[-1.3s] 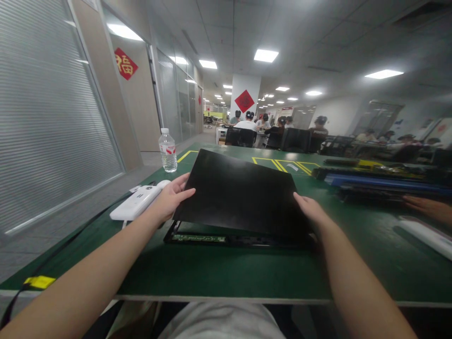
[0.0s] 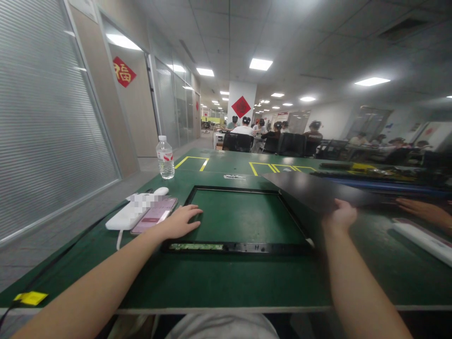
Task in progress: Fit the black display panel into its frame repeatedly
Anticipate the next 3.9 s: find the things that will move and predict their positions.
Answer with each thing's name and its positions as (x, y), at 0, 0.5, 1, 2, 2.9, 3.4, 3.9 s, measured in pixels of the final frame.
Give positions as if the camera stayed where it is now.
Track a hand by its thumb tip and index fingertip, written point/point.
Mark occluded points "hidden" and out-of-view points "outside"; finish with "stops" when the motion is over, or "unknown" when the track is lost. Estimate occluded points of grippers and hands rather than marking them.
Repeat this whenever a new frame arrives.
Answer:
black display panel: (326, 192) (320, 198) (316, 200) stops
right hand: (335, 200)/(341, 201) (328, 205)/(337, 206) (326, 211)/(333, 209) (322, 213)/(328, 213) (323, 211)/(329, 212) (322, 208)/(328, 209) (320, 211)/(326, 210)

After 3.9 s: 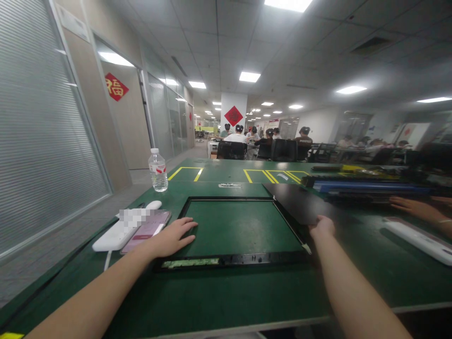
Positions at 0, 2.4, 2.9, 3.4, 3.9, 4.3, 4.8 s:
black display panel: (307, 205) hidden (254, 200) (226, 206) (222, 209) (224, 209) (226, 210)
left hand: (194, 237)/(198, 226) (192, 219)/(194, 212) (181, 201)/(189, 202) (171, 203)/(172, 198) (172, 204)/(174, 198) (177, 207)/(180, 199) (180, 209)/(184, 201)

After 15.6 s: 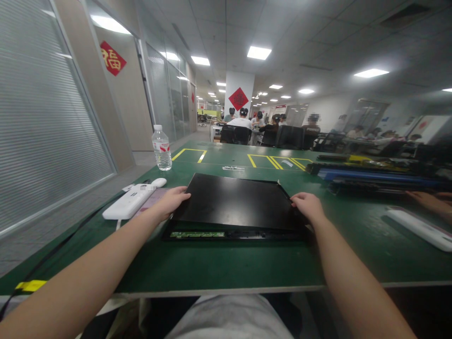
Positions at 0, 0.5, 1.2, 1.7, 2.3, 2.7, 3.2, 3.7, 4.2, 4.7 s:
left hand: (195, 196)/(196, 191) (192, 190)/(196, 182) (193, 195)/(197, 186) (194, 197)/(195, 193) (192, 201)/(192, 201) (191, 202)/(191, 202) (201, 215)/(204, 201) (202, 229)/(209, 215) (192, 228)/(204, 213) (190, 227)/(206, 215)

